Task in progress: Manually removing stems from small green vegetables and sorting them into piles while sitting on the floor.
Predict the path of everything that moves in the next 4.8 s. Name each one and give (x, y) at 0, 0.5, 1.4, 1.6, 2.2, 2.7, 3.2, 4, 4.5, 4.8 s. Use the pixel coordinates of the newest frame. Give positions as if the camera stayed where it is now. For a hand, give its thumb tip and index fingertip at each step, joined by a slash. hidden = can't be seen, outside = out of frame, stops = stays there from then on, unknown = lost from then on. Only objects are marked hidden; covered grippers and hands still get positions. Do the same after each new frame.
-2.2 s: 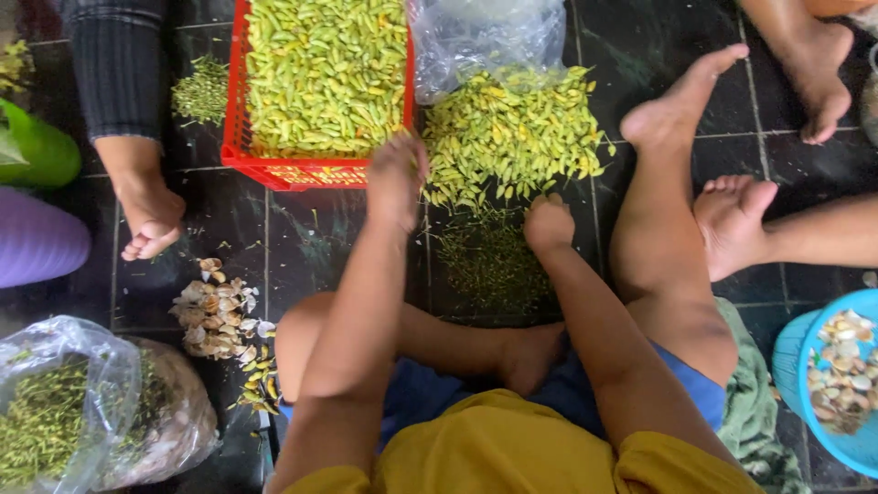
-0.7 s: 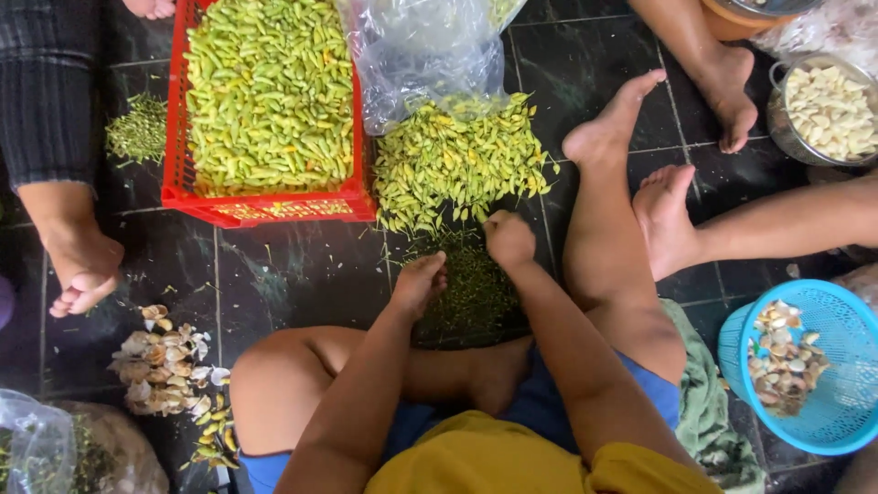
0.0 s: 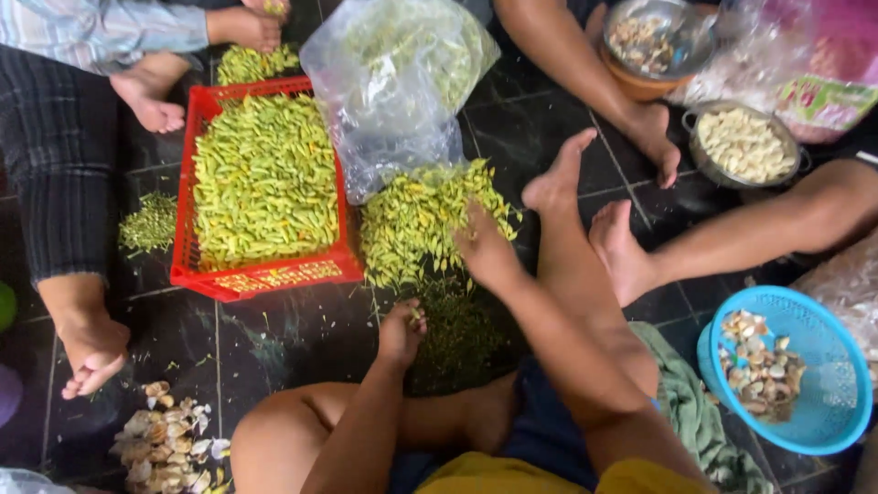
left hand: (415, 306)/(417, 301) (419, 306)/(424, 311) (430, 314)/(431, 310) (418, 309)/(422, 309) (430, 311)/(427, 314) (441, 320)/(434, 320) (317, 188)/(280, 172) (441, 335)/(438, 325) (429, 328)/(425, 320) (434, 322)/(431, 314)
right hand: (455, 235)/(472, 208) (471, 268)/(477, 261) (449, 294)/(449, 289) (437, 261)/(425, 258) (465, 288)/(470, 285) (443, 302)/(446, 306) (472, 285)/(477, 276) (529, 185)/(529, 180) (500, 245)/(497, 244) (486, 249)/(487, 233)

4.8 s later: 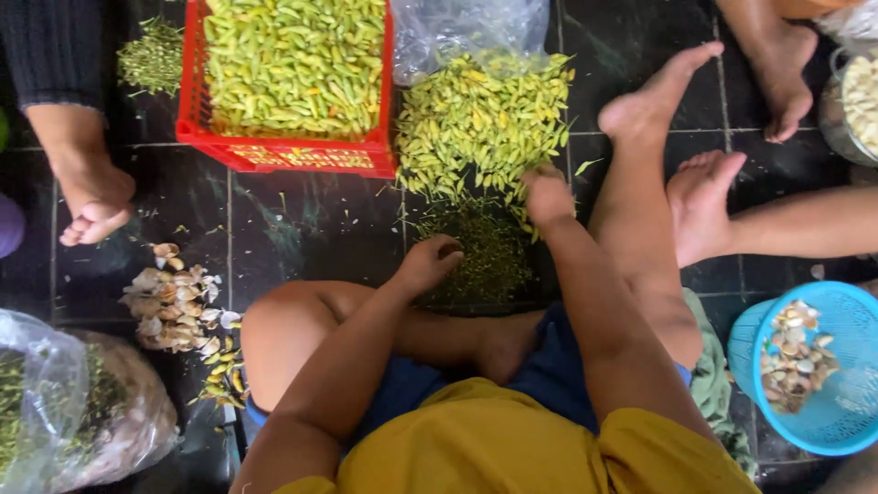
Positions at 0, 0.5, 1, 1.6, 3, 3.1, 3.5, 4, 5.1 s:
left hand: (460, 255)/(457, 245) (450, 238)/(445, 240) (448, 244)/(449, 242) (459, 260)/(455, 259) (458, 247)/(457, 247) (458, 247)/(456, 245) (455, 247)/(454, 243) (449, 251)/(447, 246) (457, 245)/(454, 246)
right hand: (528, 184)/(532, 164) (451, 252)/(451, 248) (490, 227)/(493, 230) (458, 255)/(459, 256) (466, 253)/(462, 252) (466, 254)/(462, 254) (474, 242)/(474, 246) (466, 255)/(467, 250) (498, 230)/(506, 231)

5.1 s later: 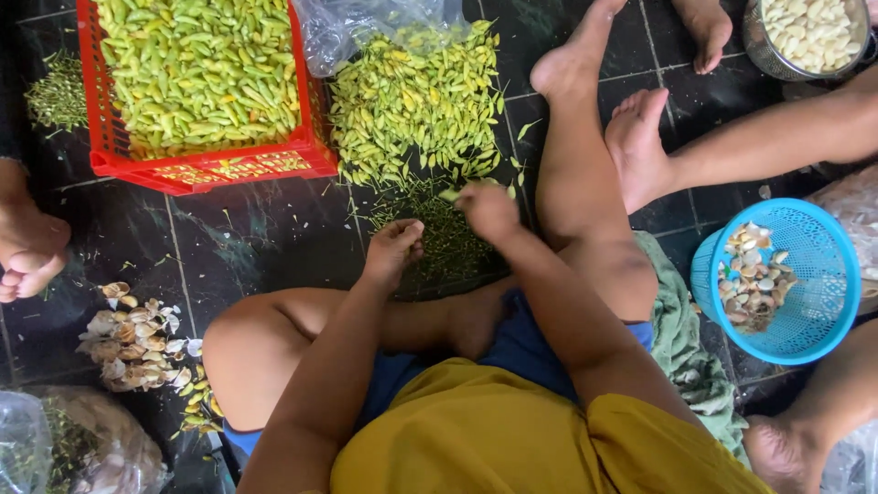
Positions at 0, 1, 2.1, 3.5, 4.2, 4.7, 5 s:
handful of green chilies: (413, 246) (410, 242) hidden hidden (411, 237) (399, 227) (390, 236)
small green chili: hidden hidden hidden hidden (442, 187) (403, 220) hidden
left hand: (419, 223)/(418, 225) (416, 220)/(413, 228) (429, 242)/(419, 232) (417, 237)/(418, 230) (415, 221)/(411, 217) (397, 215)/(401, 217) (391, 218)/(394, 219)
right hand: (459, 202)/(468, 202) (430, 224)/(431, 225) (429, 226)/(432, 227) (429, 215)/(431, 217) (452, 198)/(457, 202) (432, 228)/(431, 228) (477, 194)/(489, 189)

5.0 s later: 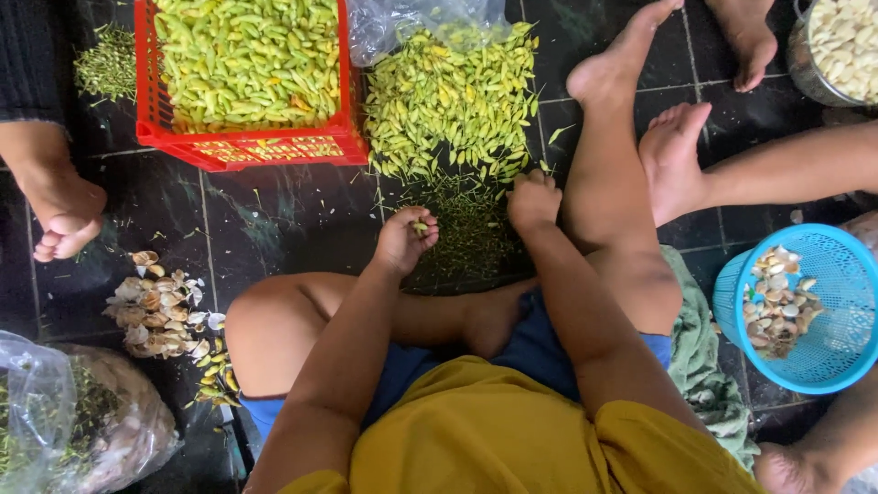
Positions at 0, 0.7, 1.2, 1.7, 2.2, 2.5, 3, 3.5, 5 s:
handful of green chilies: (420, 228) hidden hidden hidden (437, 227) hidden hidden hidden (438, 239)
left hand: (422, 210)/(425, 211) (452, 226)/(440, 216) (450, 239)/(448, 236) (446, 220)/(442, 215) (441, 214)/(445, 211) (450, 222)/(445, 217) (447, 225)/(448, 221) (447, 213)/(440, 211) (445, 225)/(450, 224)
right hand: (508, 193)/(520, 189) (447, 218)/(451, 213) (455, 208)/(456, 208) (488, 195)/(489, 197) (483, 211)/(481, 204) (473, 215)/(475, 211) (486, 207)/(483, 204) (472, 206)/(470, 201) (532, 182)/(535, 181)

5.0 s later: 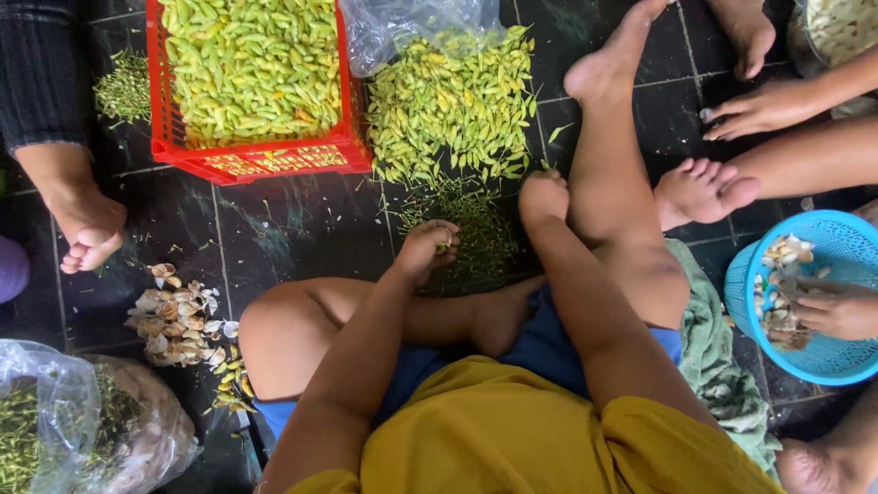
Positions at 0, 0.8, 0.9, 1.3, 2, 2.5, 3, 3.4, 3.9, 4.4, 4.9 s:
handful of green chilies: (444, 247) (447, 242) (444, 236) (437, 230) (436, 238) (439, 236) (436, 239) (430, 236) (433, 236) (414, 224) (394, 210)
left hand: (451, 233)/(456, 232) (453, 231)/(454, 232) (446, 227)/(453, 223) (456, 230)/(447, 225) (440, 221)/(448, 219) (456, 238)/(452, 238) (440, 219)/(443, 220) (429, 211)/(432, 220) (440, 216)/(438, 217) (444, 222)/(440, 222) (382, 186)/(384, 187)
right hand: (537, 187)/(541, 186) (484, 198)/(486, 201) (507, 186)/(508, 185) (467, 215)/(470, 213) (508, 190)/(511, 188) (469, 211)/(472, 214) (510, 176)/(522, 183) (453, 227)/(454, 228) (497, 196)/(509, 197) (451, 220)/(465, 231) (547, 177)/(549, 183)

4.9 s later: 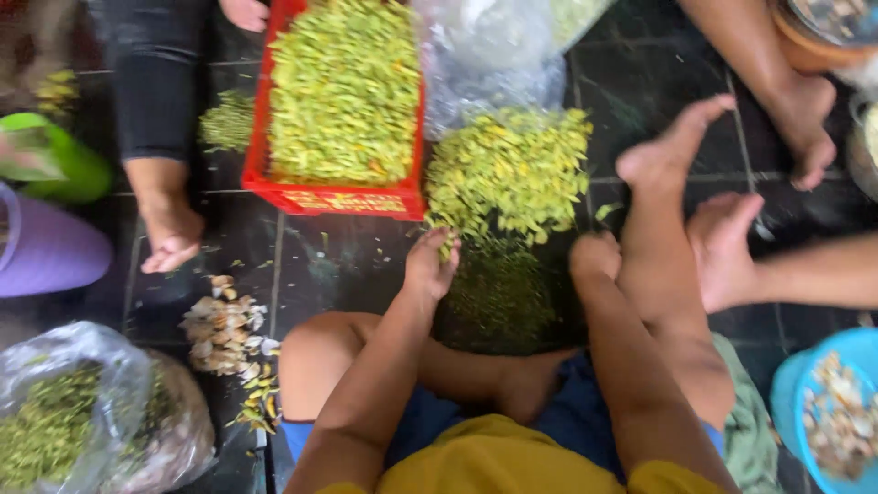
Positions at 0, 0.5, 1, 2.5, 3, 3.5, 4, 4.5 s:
small green chili: hidden (539, 241) (477, 293) hidden hidden hidden hidden hidden
small green chili: hidden hidden hidden hidden (515, 254) (503, 262) (497, 270) (490, 268)
left hand: (440, 225)/(441, 227) (368, 114)/(330, 121) (477, 273)/(472, 273) (490, 261)/(491, 262) (495, 264)/(493, 265) (498, 270)/(496, 266) (494, 266)/(493, 265) (488, 260)/(490, 264)
right hand: (590, 243)/(592, 249) (542, 247)/(551, 256) (485, 282)/(484, 283) (537, 245)/(537, 243) (521, 257)/(528, 258) (499, 281)/(501, 278) (511, 281)/(506, 275) (525, 254)/(534, 262)

